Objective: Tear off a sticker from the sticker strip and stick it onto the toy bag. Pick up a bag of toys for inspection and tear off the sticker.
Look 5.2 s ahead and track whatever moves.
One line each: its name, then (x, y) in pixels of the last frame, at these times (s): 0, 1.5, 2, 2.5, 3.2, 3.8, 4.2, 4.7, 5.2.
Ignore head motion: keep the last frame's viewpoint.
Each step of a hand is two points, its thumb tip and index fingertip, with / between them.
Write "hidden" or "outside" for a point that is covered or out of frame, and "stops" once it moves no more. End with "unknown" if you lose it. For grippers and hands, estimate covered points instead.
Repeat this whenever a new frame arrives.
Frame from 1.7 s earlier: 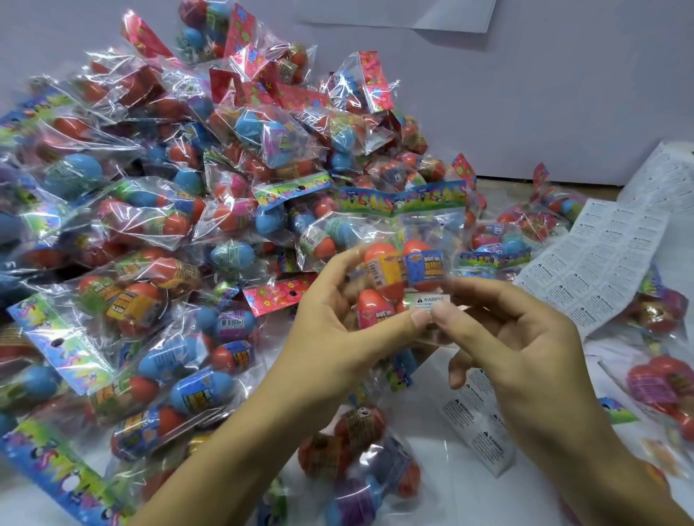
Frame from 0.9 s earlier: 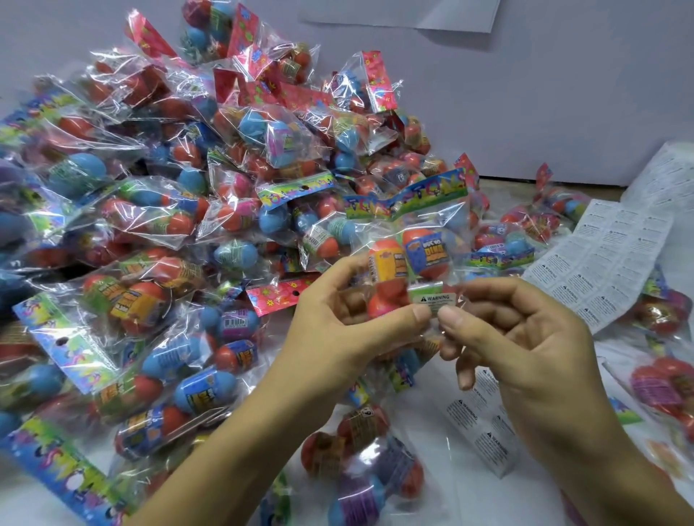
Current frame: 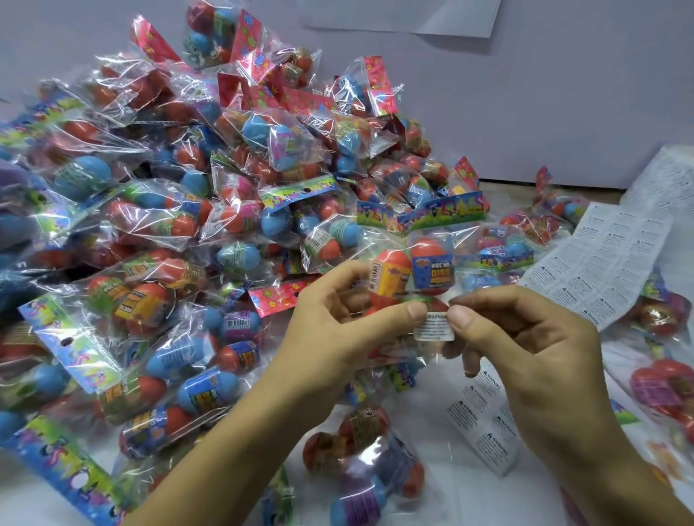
clear bag of toy eggs with colorful header: (414, 277) (590, 361) hidden hidden hidden hidden hidden hidden hidden
small white warning sticker: (434, 326) hidden outside hidden hidden hidden hidden hidden hidden
clear bag of red and blue toy eggs: hidden hidden hidden (432, 360) (372, 310) (386, 263) (358, 259) (384, 289) (388, 319)
right hand: (459, 314)/(451, 310) (661, 406)/(637, 357) unknown

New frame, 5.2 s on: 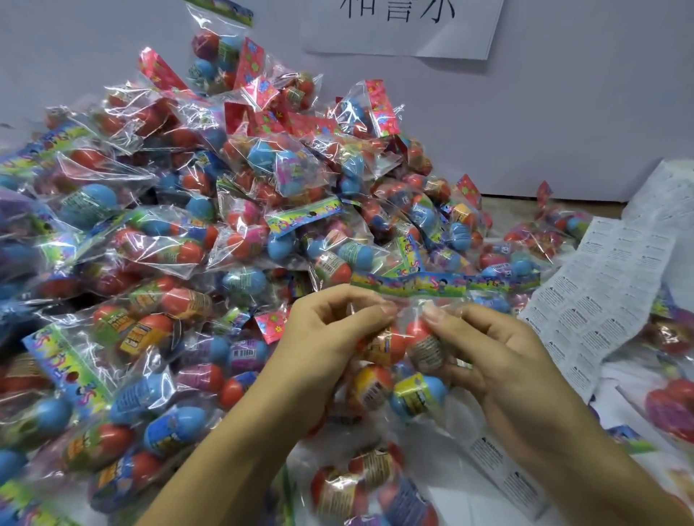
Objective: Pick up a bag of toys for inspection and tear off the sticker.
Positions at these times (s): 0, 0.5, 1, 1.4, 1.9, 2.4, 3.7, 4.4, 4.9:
clear bag of red and blue toy eggs: (401, 352) (422, 340) (411, 299) (396, 285) (431, 289) (445, 270) (417, 283) (419, 357) (412, 376)
left hand: (399, 316)/(397, 315) (421, 308)/(419, 333) (398, 282)/(407, 298) (396, 280)/(398, 286) (400, 296)/(411, 301) (429, 327)/(414, 305) (379, 272)/(386, 262) (410, 303)/(416, 307) (403, 304)/(409, 321)
right hand: (428, 311)/(407, 333) (444, 309)/(427, 324) (420, 308)/(414, 312) (432, 316)/(446, 291) (406, 324)/(413, 293) (448, 305)/(436, 282) (474, 296)/(446, 253) (446, 295)/(446, 344) (437, 309)/(462, 354)

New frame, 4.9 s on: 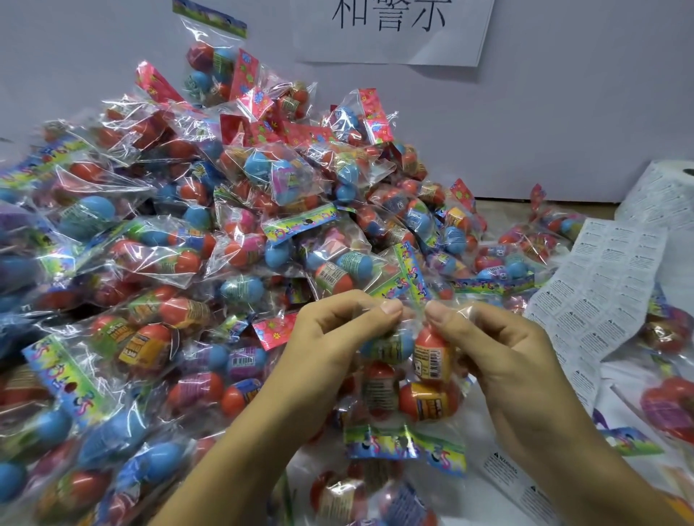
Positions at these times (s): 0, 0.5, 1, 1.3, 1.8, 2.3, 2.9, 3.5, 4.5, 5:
clear bag of red and blue toy eggs: (407, 380) (395, 378) (389, 365) (383, 359) (384, 348) (384, 347) (382, 344) (416, 338) (409, 363) (414, 355)
left hand: (398, 308)/(405, 325) (417, 324)/(411, 323) (392, 307)/(397, 299) (381, 301)/(386, 297) (380, 296)/(378, 298) (380, 298)/(382, 298) (380, 289)/(382, 289) (383, 296)/(379, 297) (413, 315)/(410, 312) (382, 289)/(393, 307)
right hand: (431, 313)/(458, 357) (422, 334)/(413, 318) (442, 314)/(412, 311) (429, 327)/(407, 309) (448, 313)/(435, 306) (445, 315)/(437, 303) (443, 313)/(428, 304) (472, 303)/(455, 308) (436, 321)/(418, 308) (463, 299)/(425, 299)

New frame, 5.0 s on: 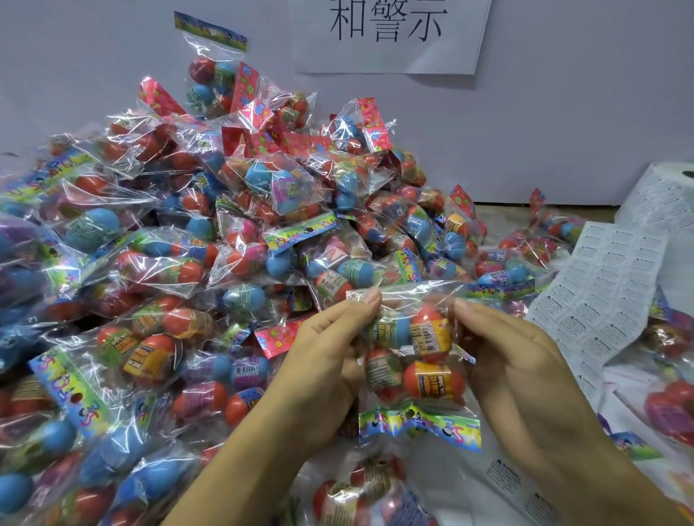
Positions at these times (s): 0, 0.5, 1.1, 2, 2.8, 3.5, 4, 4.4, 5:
clear bag of red and blue toy eggs: (415, 361) (411, 366) (429, 330) (347, 395) (356, 404) (396, 486) outside (366, 488) outside
long white sticker strip: (583, 309) (583, 309) (583, 309) (583, 309) (583, 309) (583, 309) (583, 309) (583, 309) (591, 329)
left hand: (382, 296)/(394, 313) (378, 287)/(409, 318) (394, 320)/(379, 300) (358, 380)/(342, 329) (314, 357)/(326, 330) (357, 416)/(343, 369) (349, 404)/(359, 407) (363, 411)/(343, 359) (377, 425)/(326, 327)
right hand: (462, 306)/(425, 306) (454, 314)/(426, 322) (503, 275)/(473, 253) (404, 374)/(389, 342) (408, 381)/(405, 380) (434, 346)/(425, 355) (416, 388)/(407, 370) (468, 334)/(444, 316) (489, 406)/(461, 388)

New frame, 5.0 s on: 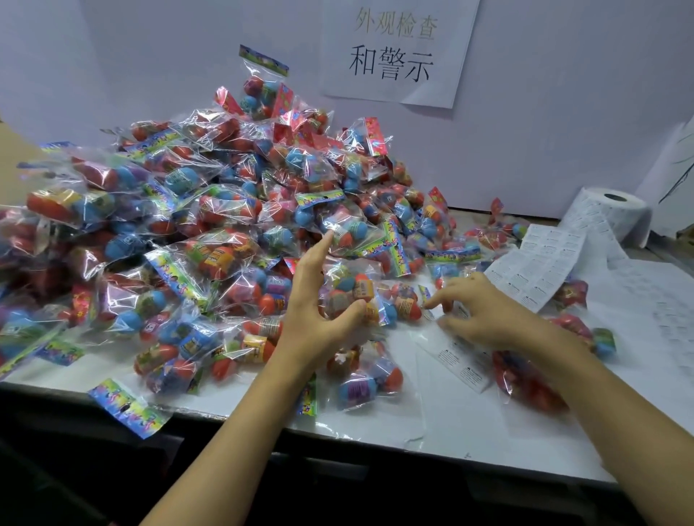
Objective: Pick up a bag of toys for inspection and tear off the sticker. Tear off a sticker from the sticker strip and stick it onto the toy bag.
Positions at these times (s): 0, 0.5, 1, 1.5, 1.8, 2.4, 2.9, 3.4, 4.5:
clear bag of red and blue toy eggs: (356, 297) (339, 293) stops
long white sticker strip: (515, 284) (520, 259) (510, 261) (492, 264) (492, 268) (493, 273) stops
left hand: (363, 301)/(339, 231) (423, 313)/(414, 296) (403, 315)/(410, 314) (395, 315)/(404, 310) (412, 328)/(408, 317) (407, 321)/(413, 320) (400, 323)/(406, 323) (405, 326)/(408, 326) (401, 330)/(411, 328)
right hand: (437, 317)/(420, 306) (438, 263)/(433, 256) (433, 273)/(444, 238) (406, 310)/(408, 290) (408, 314)/(408, 301) (413, 314)/(405, 313) (411, 322)/(408, 310) stops

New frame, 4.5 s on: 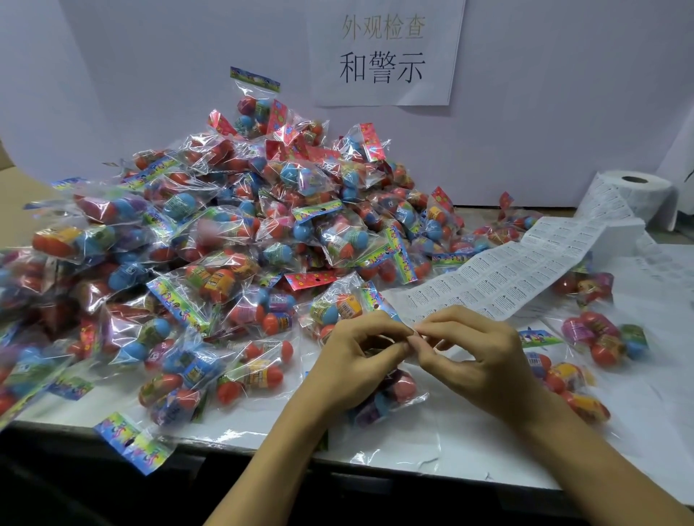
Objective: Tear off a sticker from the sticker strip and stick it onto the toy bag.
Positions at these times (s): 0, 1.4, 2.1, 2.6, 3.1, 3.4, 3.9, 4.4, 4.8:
left hand: (407, 342)/(417, 340) (403, 329)/(411, 330) (408, 331)/(412, 341) (406, 336)/(407, 328) (414, 339)/(418, 325) (410, 340)/(420, 332) (411, 347)/(418, 338) (412, 349)/(416, 340) (405, 342)/(407, 336)
right hand: (416, 332)/(417, 326) (415, 335)/(418, 322) (423, 332)/(421, 332) (413, 334)/(416, 310) (424, 327)/(421, 316) (422, 333)/(418, 324) (422, 338)/(417, 336) (426, 333)/(421, 334) (438, 322)/(433, 330)

